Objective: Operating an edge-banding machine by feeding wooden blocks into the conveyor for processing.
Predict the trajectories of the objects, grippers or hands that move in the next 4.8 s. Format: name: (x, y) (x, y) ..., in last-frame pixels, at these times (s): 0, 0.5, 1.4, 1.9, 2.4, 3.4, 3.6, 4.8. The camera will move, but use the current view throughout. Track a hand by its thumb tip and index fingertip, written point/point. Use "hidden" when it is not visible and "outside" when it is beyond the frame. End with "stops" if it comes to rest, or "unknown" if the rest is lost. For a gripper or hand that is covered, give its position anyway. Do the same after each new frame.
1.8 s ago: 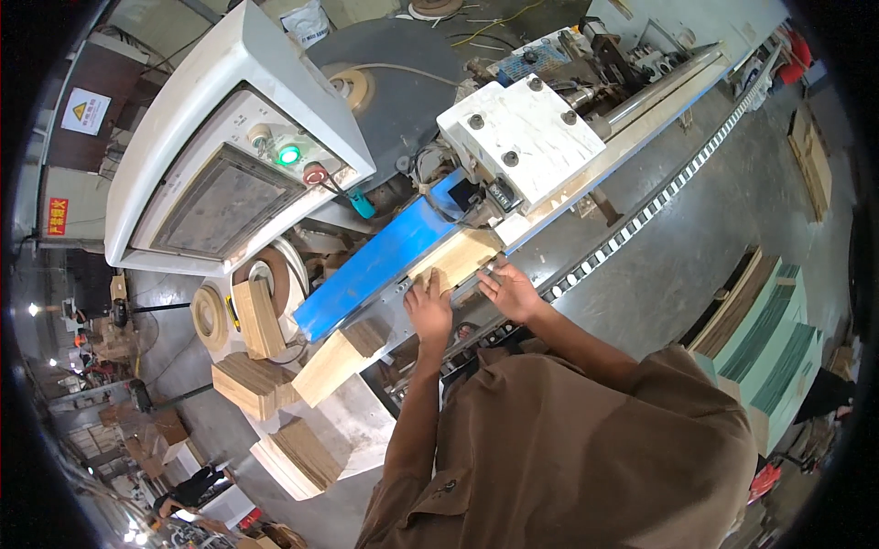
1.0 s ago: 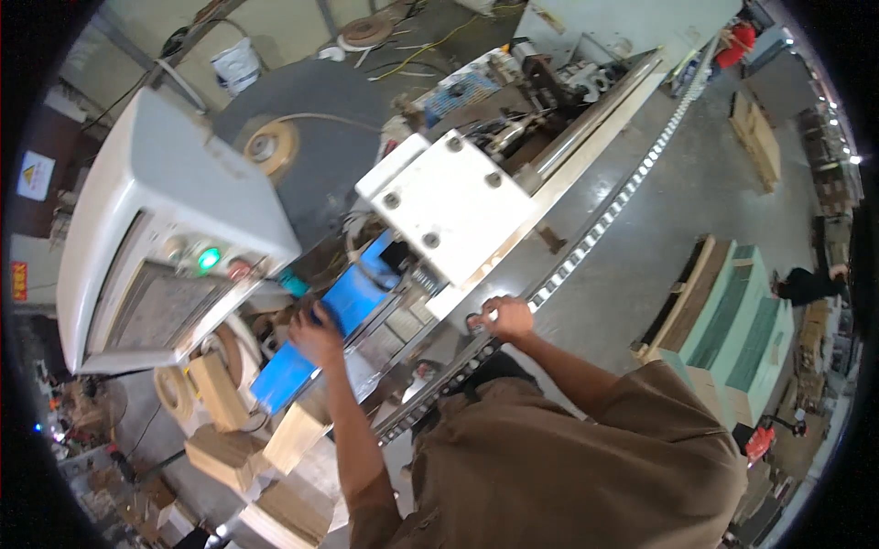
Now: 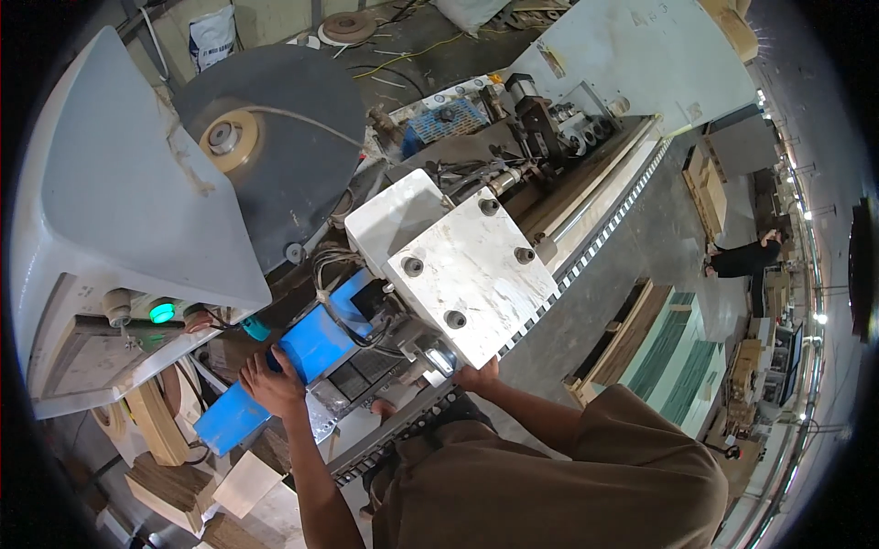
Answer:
light wooden block: (247, 484) (247, 484) hidden hidden (358, 381) (339, 365) (343, 357) hidden
left hand: (272, 347)/(261, 352) (272, 347)/(256, 350) (226, 485)/(202, 476) (230, 482)/(200, 461) (348, 419)/(316, 389) (335, 398)/(299, 377) (334, 385)/(305, 364) (316, 377)/(298, 368)
right hand: (449, 369)/(456, 351) (448, 366)/(456, 358) (434, 351)/(439, 345) (434, 351)/(439, 344) (444, 349)/(445, 339) (360, 375)/(351, 361) (367, 365)/(355, 349) (401, 366)/(405, 362)

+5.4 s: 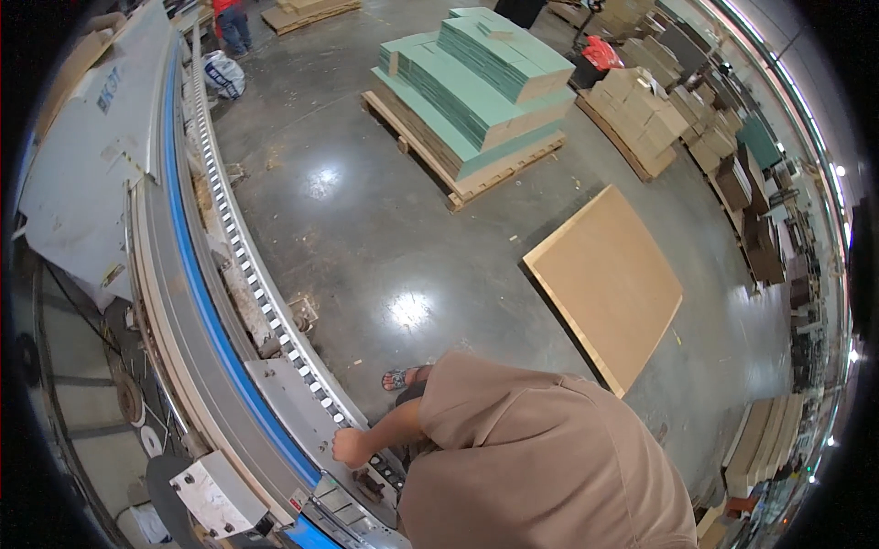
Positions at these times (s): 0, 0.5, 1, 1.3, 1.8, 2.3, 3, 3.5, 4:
light wooden block: hidden (365, 529) (352, 524) (344, 521) (357, 526) (361, 523) (338, 506) (329, 500) hidden
right hand: (353, 461)/(350, 456) (353, 464)/(349, 454) (347, 479)/(346, 476) (364, 503)/(364, 501) (382, 524)/(369, 522) (395, 526)/(382, 530) (353, 503)/(353, 504) (340, 494)/(339, 492) (384, 457)/(370, 449)

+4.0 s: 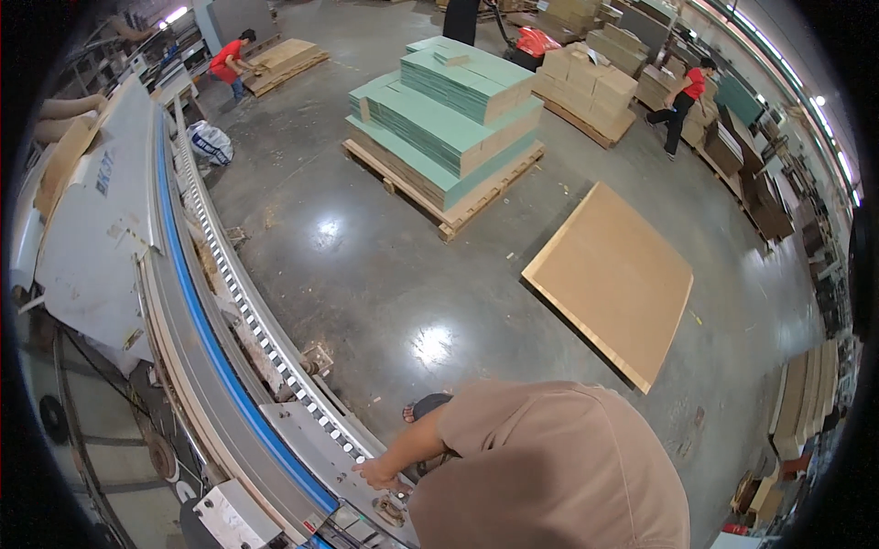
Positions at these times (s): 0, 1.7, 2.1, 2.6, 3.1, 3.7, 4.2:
light wooden block: hidden (371, 542) (360, 540) (357, 537) (384, 541) (378, 541) (352, 529)
left hand: (371, 548)/outside (379, 544)/outside (375, 542)/(368, 546) (381, 544)/outside outside (413, 546)/outside (380, 525)/(371, 543)
right hand: (403, 485)/(390, 479) (413, 485)/(390, 482) (408, 491)/(385, 486) outside/(383, 546) (409, 548)/(392, 532) (386, 548)/(387, 535) (363, 525)/(361, 524)

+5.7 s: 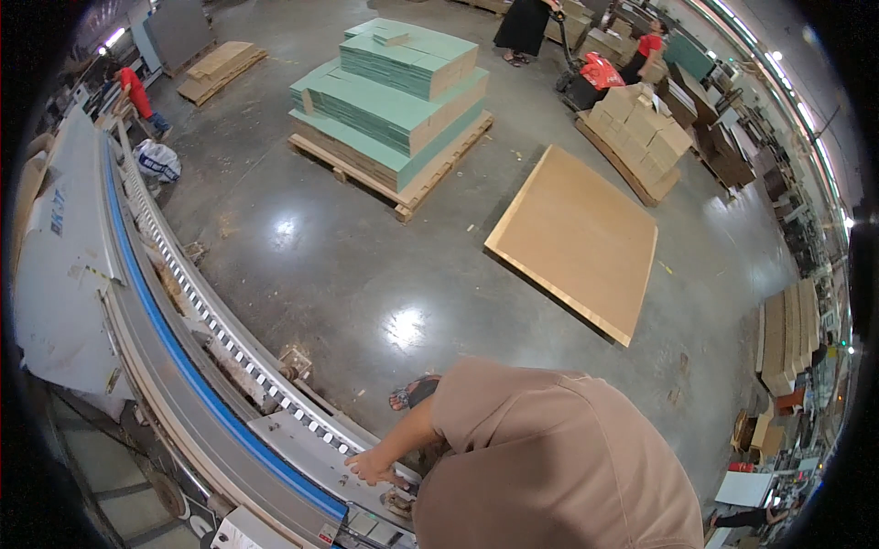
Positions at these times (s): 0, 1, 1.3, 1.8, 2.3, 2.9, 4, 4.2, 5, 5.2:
light wooden block: hidden (390, 548) (374, 543) outside outside outside hidden hidden hidden hidden
light wooden block: hidden hidden outside outside outside outside outside outside (397, 545) (394, 542)
left hand: (378, 532)/(366, 538) (406, 539)/(399, 545) (408, 522)/(398, 540) (437, 533)/outside (431, 527)/outside (374, 506)/(363, 524) outside outside (379, 514)/(372, 529) (380, 518)/(375, 530)
right hand: (408, 485)/(377, 481) (410, 488)/(384, 483) (402, 523)/(395, 516) (404, 537)/(387, 511) (388, 534)/(379, 518) (386, 490)/(375, 493) (352, 449)/(353, 441) (349, 447)/(352, 441) (353, 474)/(350, 476) (362, 518)/(365, 504)

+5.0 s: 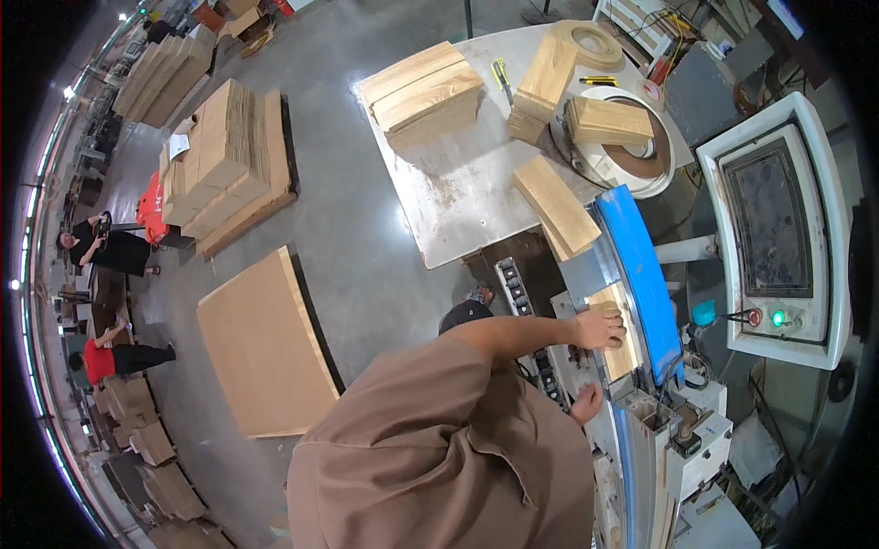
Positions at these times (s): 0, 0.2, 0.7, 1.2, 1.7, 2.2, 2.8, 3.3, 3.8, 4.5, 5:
light wooden block: (614, 334) (613, 335) (613, 334) (620, 335) (627, 370) hidden hidden hidden hidden hidden hidden
light wooden block: (556, 200) (556, 200) (556, 200) (556, 200) (556, 200) (556, 200) (556, 200) (556, 200) (574, 251) (609, 335) (616, 348)
left hand: (600, 353)/(618, 344) (603, 350)/(618, 342) (593, 327)/(613, 301) (581, 324)/(606, 301) (592, 360)/(613, 337) (604, 336)/(620, 330) (484, 173)/(529, 146) (497, 156)/(539, 140) (548, 228)/(583, 208) (581, 314)/(604, 286) (584, 329)/(610, 310)
right hand: (588, 386)/(592, 380) (615, 363)/(603, 357) (626, 360)/(601, 351) (608, 366)/(602, 355) (600, 398)/(602, 389) (570, 397)/(575, 396) (570, 389)/(569, 390) (571, 386)/(570, 388) (570, 388)/(570, 389) (594, 362)/(594, 356) (602, 376)/(606, 370)

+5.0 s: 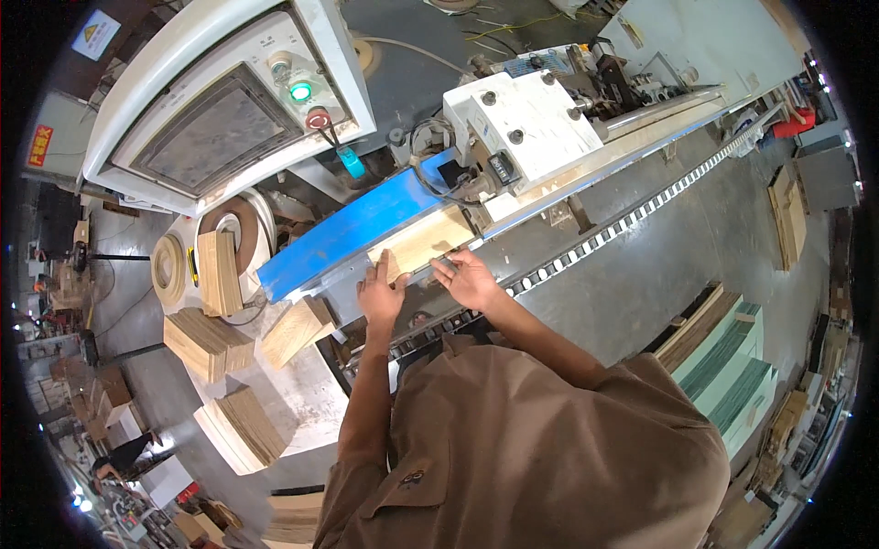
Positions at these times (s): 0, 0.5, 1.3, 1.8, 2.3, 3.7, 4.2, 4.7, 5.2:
light wooden block: (420, 242) (455, 224) hidden hidden hidden hidden hidden hidden hidden
light wooden block: (291, 332) (291, 332) (296, 329) (391, 274) (419, 245) (487, 210) hidden hidden hidden
light wooden block: hidden hidden hidden (293, 332) (293, 332) (293, 332) (296, 325) (373, 278) (407, 251)
left hand: (409, 275)/(385, 249) (457, 245)/(438, 219) (306, 355)/(275, 320) (392, 296)/(371, 258) (400, 257)/(387, 241) (416, 259)/(412, 257) (309, 349)/(281, 318) (361, 308)/(341, 271) (401, 274)/(384, 245)
right hand: (451, 255)/(450, 242) (480, 266)/(476, 250) (487, 274)/(489, 270) (485, 274)/(488, 269) (459, 254)/(458, 243) (501, 270)/(502, 264) (499, 271)/(501, 265) (483, 273)/(488, 268) (476, 270)/(479, 264)

